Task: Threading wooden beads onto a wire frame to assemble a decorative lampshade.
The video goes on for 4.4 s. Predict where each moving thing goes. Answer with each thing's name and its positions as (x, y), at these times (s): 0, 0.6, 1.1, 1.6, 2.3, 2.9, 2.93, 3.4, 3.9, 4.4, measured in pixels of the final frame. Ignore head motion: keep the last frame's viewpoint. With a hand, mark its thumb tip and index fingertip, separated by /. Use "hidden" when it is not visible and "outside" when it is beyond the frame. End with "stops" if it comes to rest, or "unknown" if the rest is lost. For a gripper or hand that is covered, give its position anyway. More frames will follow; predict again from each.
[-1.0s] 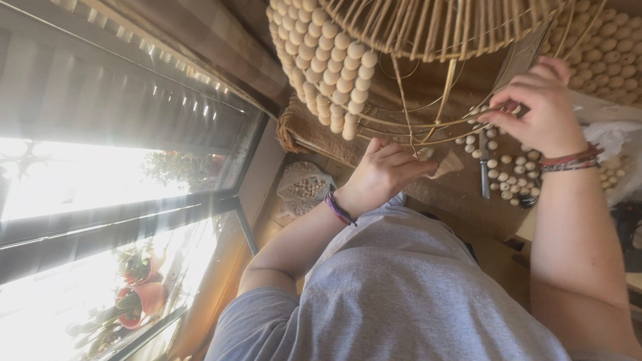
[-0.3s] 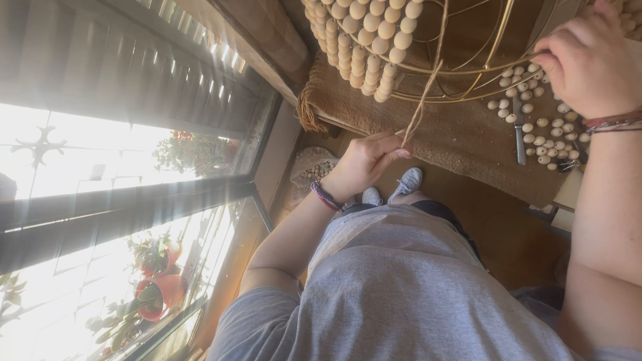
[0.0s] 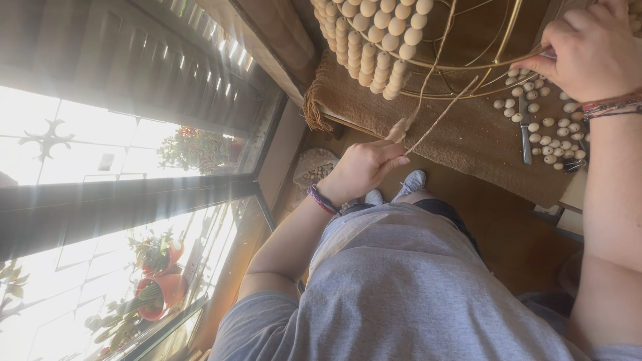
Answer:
cord strung with wooden beads: (399, 130) (386, 119) (420, 150) (433, 104) (431, 102) (426, 108) (430, 98) (437, 97) (439, 106) (452, 93)
left hand: (407, 161)/(392, 165) (414, 158)/(404, 155) (478, 97)/(458, 108) (498, 57)/(487, 54) (509, 30)/(505, 30) (507, 25)/(502, 14) (508, 26)/(503, 15) (508, 37)/(508, 17) (512, 49)/(498, 49) (522, 61)/(504, 60)
right hand: (513, 69)/(555, 48) (517, 54)/(565, 44) (524, 54)/(546, 41) (518, 60)/(539, 45) (434, 92)/(433, 101) (407, 141)/(407, 129) (411, 137)/(411, 124) (524, 13)/outside outside (512, 81)/(514, 68)

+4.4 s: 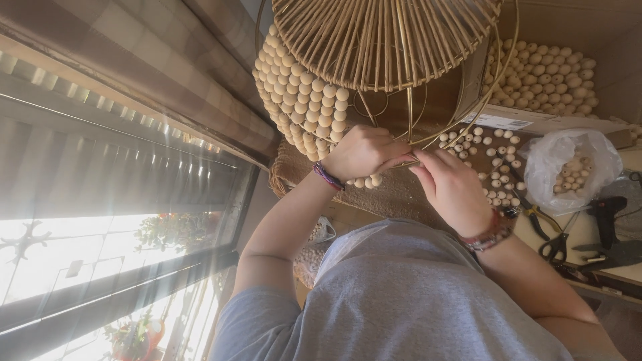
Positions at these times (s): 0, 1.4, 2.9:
cord strung with wooden beads: (371, 182) (371, 185) (354, 188)
left hand: (412, 160)/(402, 157) (407, 155)/(401, 147) (313, 236)/(314, 233)
right hand: (418, 167)/(418, 157) (418, 120)/(411, 130) (414, 79)/(416, 105)

